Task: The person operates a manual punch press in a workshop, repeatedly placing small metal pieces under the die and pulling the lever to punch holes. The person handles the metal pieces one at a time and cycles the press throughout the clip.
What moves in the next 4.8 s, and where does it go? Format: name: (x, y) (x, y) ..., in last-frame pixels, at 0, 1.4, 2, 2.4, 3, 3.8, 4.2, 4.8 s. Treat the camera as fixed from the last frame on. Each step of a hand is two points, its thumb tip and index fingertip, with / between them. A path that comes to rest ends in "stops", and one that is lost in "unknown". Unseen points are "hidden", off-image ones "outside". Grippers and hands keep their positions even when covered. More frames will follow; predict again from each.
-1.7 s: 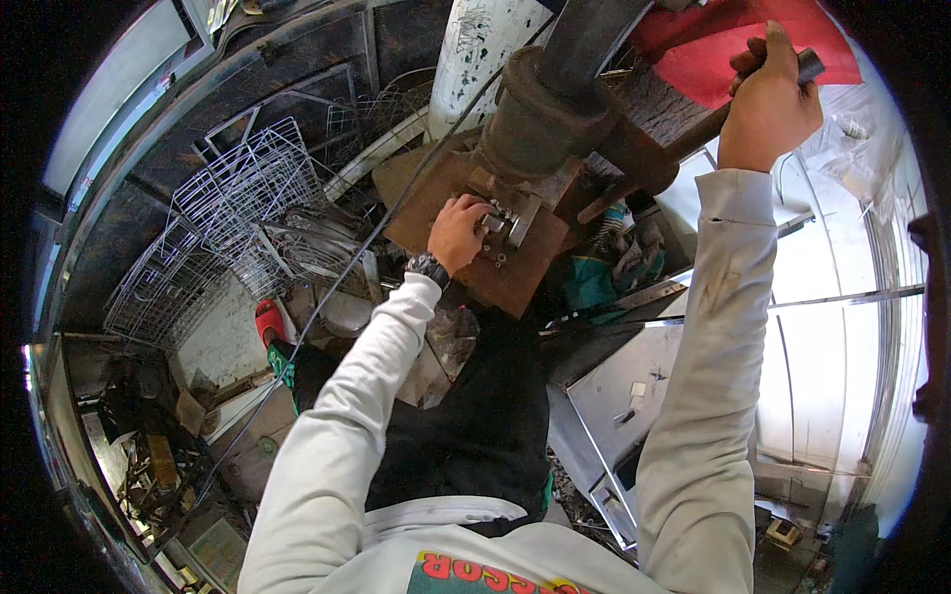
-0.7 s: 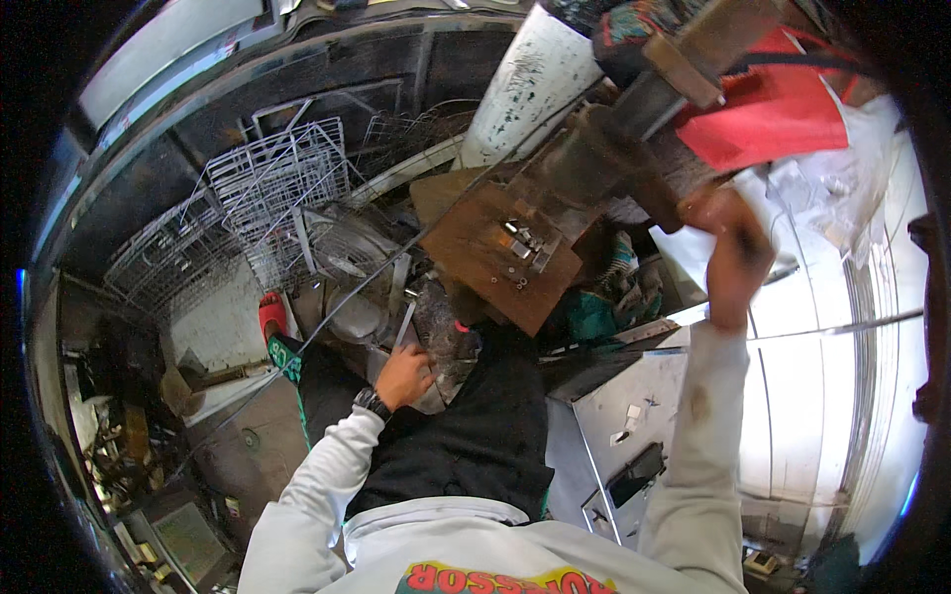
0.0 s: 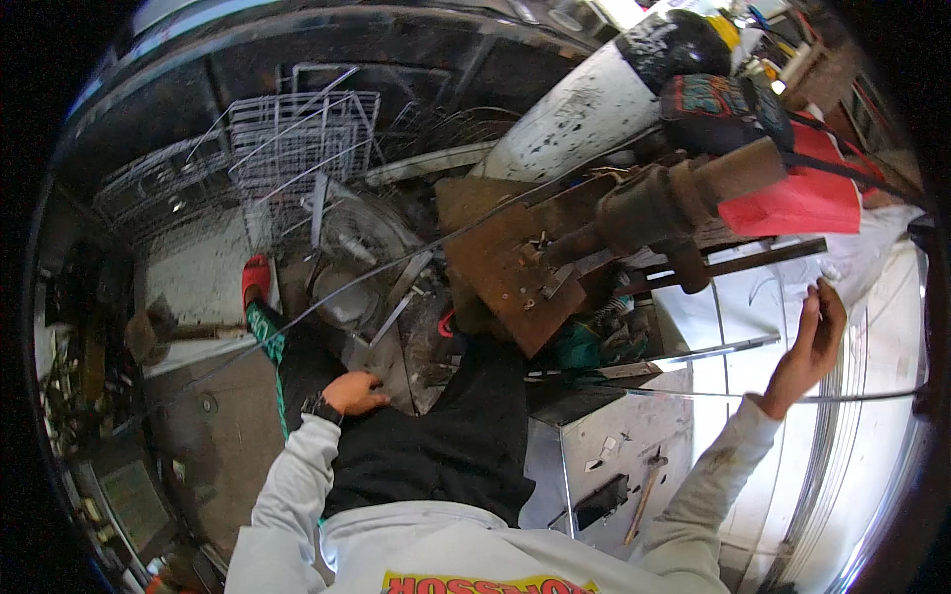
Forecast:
rusty press lever bar: (736, 264) (734, 251) (749, 261) (741, 267) (760, 286) (614, 324) (753, 273) (747, 276)
left hand: (387, 400)/(378, 385) (382, 386)/(367, 382) (383, 382)/(373, 373) (377, 389)/(366, 379) (382, 378)/(375, 371) (377, 383)/(371, 378) (434, 385)/(429, 372) (409, 346)/(419, 345)
right hand: (813, 295)/(820, 279) (773, 208)/(762, 208) (845, 222)/(827, 252) (836, 238)/(821, 255) (814, 276)/(812, 244) (594, 374)/(558, 364) (838, 241)/(827, 252) (847, 369)/(840, 343)

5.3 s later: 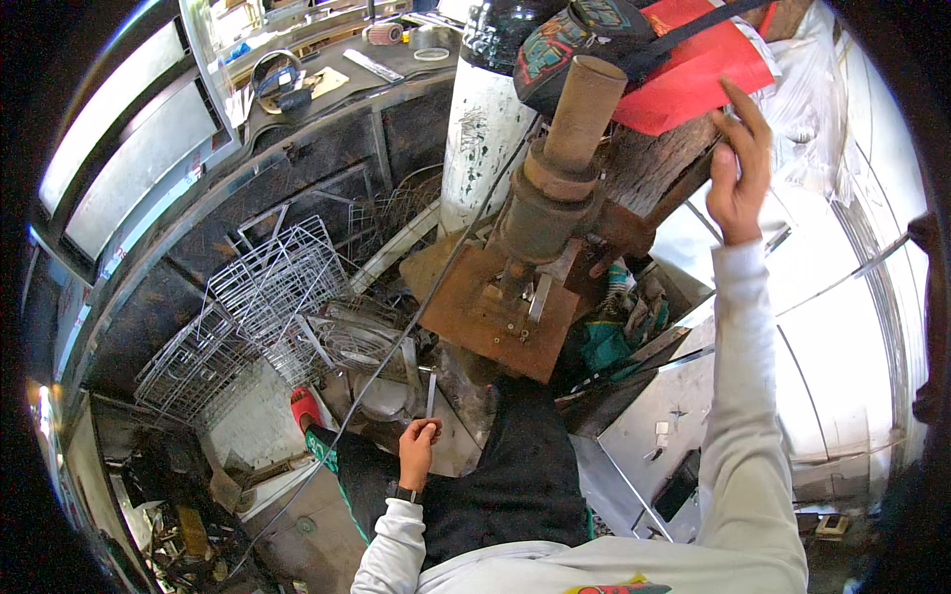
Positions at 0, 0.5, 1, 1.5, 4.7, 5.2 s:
rusty press lever bar: (684, 187) (670, 216) (673, 215) (642, 219) (594, 273) (596, 270)
left hand: (430, 425)/(437, 423) (433, 420)/(438, 420) (442, 422)/(444, 422) (498, 329)/(499, 309) (645, 431)/(644, 428) (649, 430)/(646, 423)
right hand: (718, 148)/(706, 116) (619, 258)/(608, 249) (687, 174)/(710, 185) (672, 120)/(684, 115) (677, 113)/(678, 113) unknown

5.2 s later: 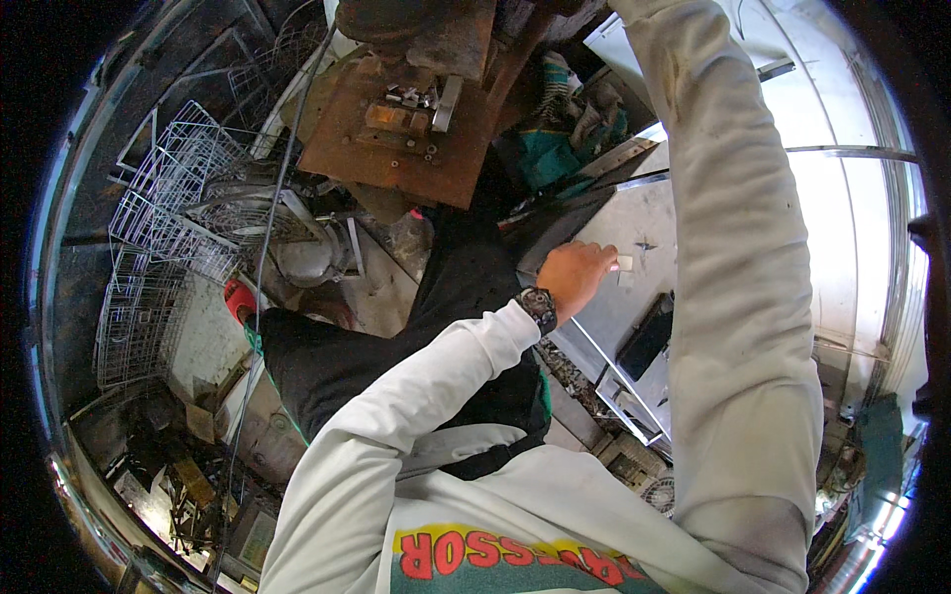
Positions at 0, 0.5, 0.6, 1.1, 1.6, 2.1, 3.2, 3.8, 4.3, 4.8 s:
rusty press lever bar: (518, 53) (522, 48) (523, 48) (549, 25) (556, 24) (563, 14) (572, 22) outside outside outside
small square metal piece: (614, 266) (605, 267) (589, 249) (362, 124) (376, 117) (374, 114) hidden hidden hidden hidden
left hand: (611, 268)/(607, 259) (606, 253)/(582, 200) (597, 254)/(581, 213) (373, 124)/(373, 128) (385, 116)/(382, 121) (385, 114)/(384, 120) (358, 294)/(361, 300) (356, 295)/(361, 300) (361, 296)/(364, 302) (364, 303)/(367, 300)

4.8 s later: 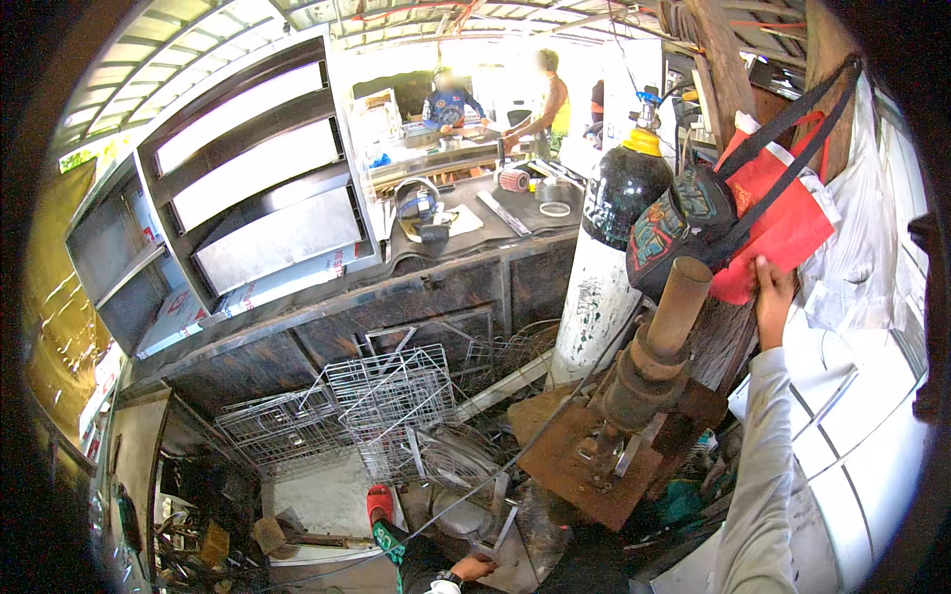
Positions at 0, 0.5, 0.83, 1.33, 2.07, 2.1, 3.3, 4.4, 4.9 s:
rusty press lever bar: (737, 361) (664, 472) (733, 406) (722, 377) (716, 390) (714, 396) (725, 376) (729, 371) (725, 382)
small square metal piece: hidden hidden (591, 467) (607, 456) (621, 468) (627, 470) (613, 458) stops
left hand: (496, 568)/(498, 567) (495, 565)/(490, 570) (503, 566)/(499, 563) (569, 458)/(582, 442) (589, 466)/(590, 469) (590, 467)/(591, 470) (598, 458)/(594, 463) (593, 467)/(597, 458) (594, 466)/(607, 455)
right hand: (758, 265)/(751, 268) (631, 508)/(618, 506) (738, 400)/(771, 416) (776, 247)/(767, 270) (775, 279)/(765, 287) (774, 268)/(766, 276) (773, 243)/(772, 261) (769, 249)/(763, 268) (770, 256)/(766, 273)

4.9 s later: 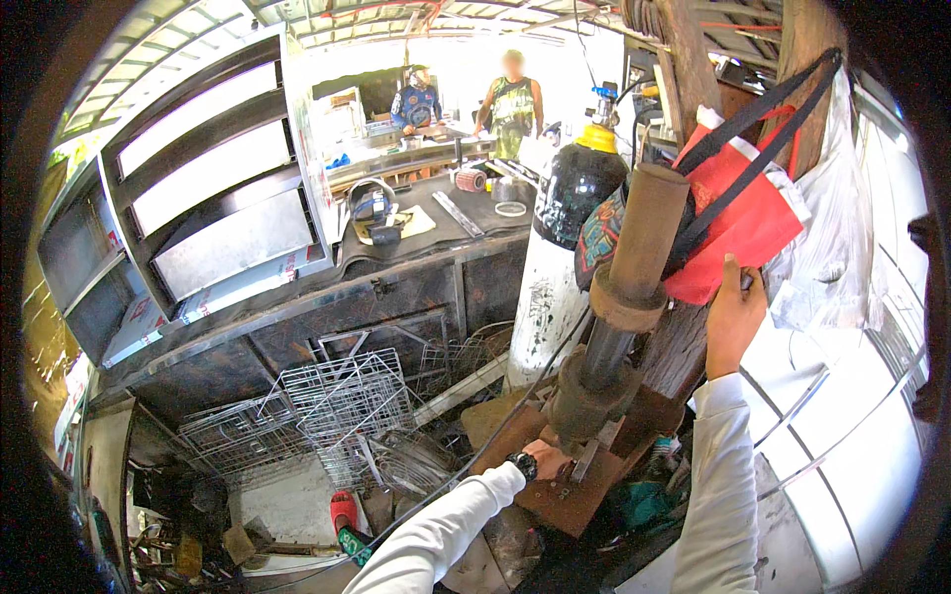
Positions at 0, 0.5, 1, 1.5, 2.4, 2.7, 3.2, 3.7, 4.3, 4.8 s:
rusty press lever bar: (687, 386) (688, 395) (685, 386) (688, 391) (661, 411) (661, 411) (704, 352) (692, 376) (687, 410) (686, 401)
left hand: (554, 471)/(568, 459) (557, 469)/(574, 457) (551, 469)/(573, 456) (549, 500)/(557, 467) (453, 582)/(450, 569) (436, 583)/(431, 572) (434, 580)/(424, 571) (438, 573)/(428, 564) (436, 579)/(422, 572) (425, 587)/(416, 581)
right hand: (733, 255)/(730, 273) (736, 256)/(733, 271) (732, 259)/(729, 273) (734, 256)/(730, 272) outside (664, 581)/(671, 570) (747, 225)/(721, 271) (763, 278)/(731, 328) (754, 360)/(707, 411) (748, 319)/(717, 291)

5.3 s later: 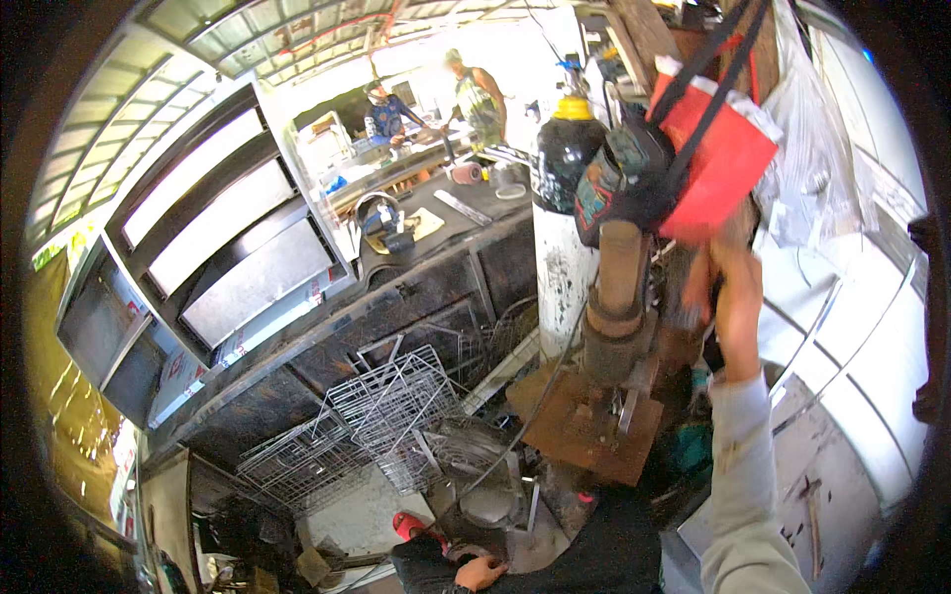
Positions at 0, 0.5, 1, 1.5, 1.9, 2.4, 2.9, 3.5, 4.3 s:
rusty press lever bar: (688, 319) (709, 314) (674, 374) (714, 287) (714, 298) (695, 361) (673, 417) (707, 318) (697, 320)
left hand: (503, 562)/(492, 556) (496, 565)/(488, 560) (540, 509)/(534, 503) (574, 457)/(576, 449) (548, 480)/(550, 475) (590, 431)/(586, 418) (609, 425)/(606, 409) (605, 435)/(614, 420) (596, 448)/(599, 439)
right hand: (727, 234)/(692, 248) (723, 179)/(705, 181) (665, 404)/(651, 432) (787, 305)/(790, 271) (738, 256)/(725, 220) (705, 271)/(706, 260) (625, 496)/(635, 483) (729, 239)/(727, 274) (717, 193)/(709, 215)

